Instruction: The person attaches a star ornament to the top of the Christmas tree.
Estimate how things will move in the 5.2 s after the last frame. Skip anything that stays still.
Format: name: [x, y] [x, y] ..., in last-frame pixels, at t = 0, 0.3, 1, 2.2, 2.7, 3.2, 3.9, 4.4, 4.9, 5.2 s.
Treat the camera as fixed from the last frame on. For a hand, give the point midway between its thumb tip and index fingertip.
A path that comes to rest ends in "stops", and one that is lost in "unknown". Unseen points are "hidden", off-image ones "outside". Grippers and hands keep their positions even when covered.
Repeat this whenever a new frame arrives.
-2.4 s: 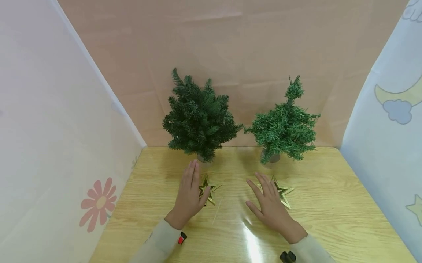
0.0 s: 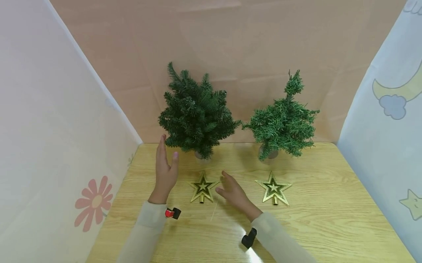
gold star tree topper: [202, 187] [202, 187] [202, 187] [202, 188] [202, 187] [203, 188] [205, 188] [208, 187] stops
right hand: [222, 181] [219, 184] [216, 187] [214, 191] [214, 191] [214, 191] [214, 193] stops

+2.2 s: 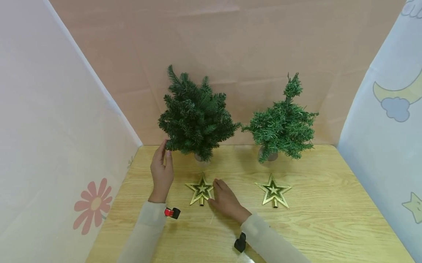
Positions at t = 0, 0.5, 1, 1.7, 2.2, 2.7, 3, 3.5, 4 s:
gold star tree topper: [202, 190] [202, 189] [203, 190] [205, 190] [208, 189] stops

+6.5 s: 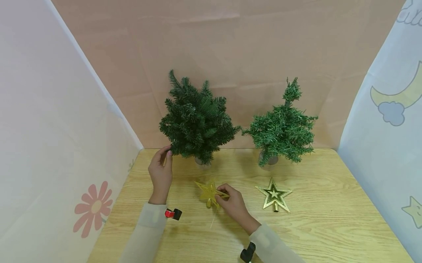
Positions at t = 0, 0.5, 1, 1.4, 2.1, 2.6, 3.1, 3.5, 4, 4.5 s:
gold star tree topper: [210, 193] [209, 188] [208, 185] [207, 183] [205, 178] [204, 174] [205, 165] [205, 160] [208, 150] [210, 143]
right hand: [218, 196] [216, 192] [216, 190] [216, 187] [215, 182] [212, 178] [214, 168] [215, 163] [219, 152] [222, 144]

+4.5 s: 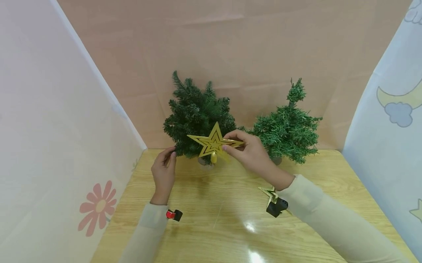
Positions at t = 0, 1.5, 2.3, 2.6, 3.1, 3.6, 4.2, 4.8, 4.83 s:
gold star tree topper: [214, 143] [215, 108] [207, 85] [202, 82] [196, 83] [194, 87] [193, 91] stops
right hand: [225, 144] [226, 107] [219, 84] [213, 81] [207, 82] [204, 86] [202, 89] stops

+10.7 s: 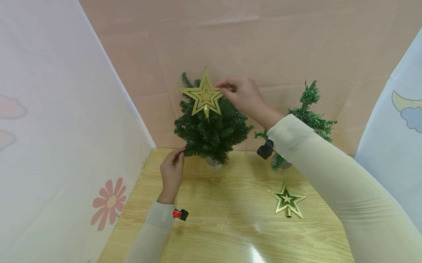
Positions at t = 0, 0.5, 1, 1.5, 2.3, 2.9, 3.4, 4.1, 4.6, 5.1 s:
right hand: [220, 87] [219, 87] [217, 87] [213, 88] [215, 86] [215, 88] [214, 87] [210, 87] [211, 88] [213, 89]

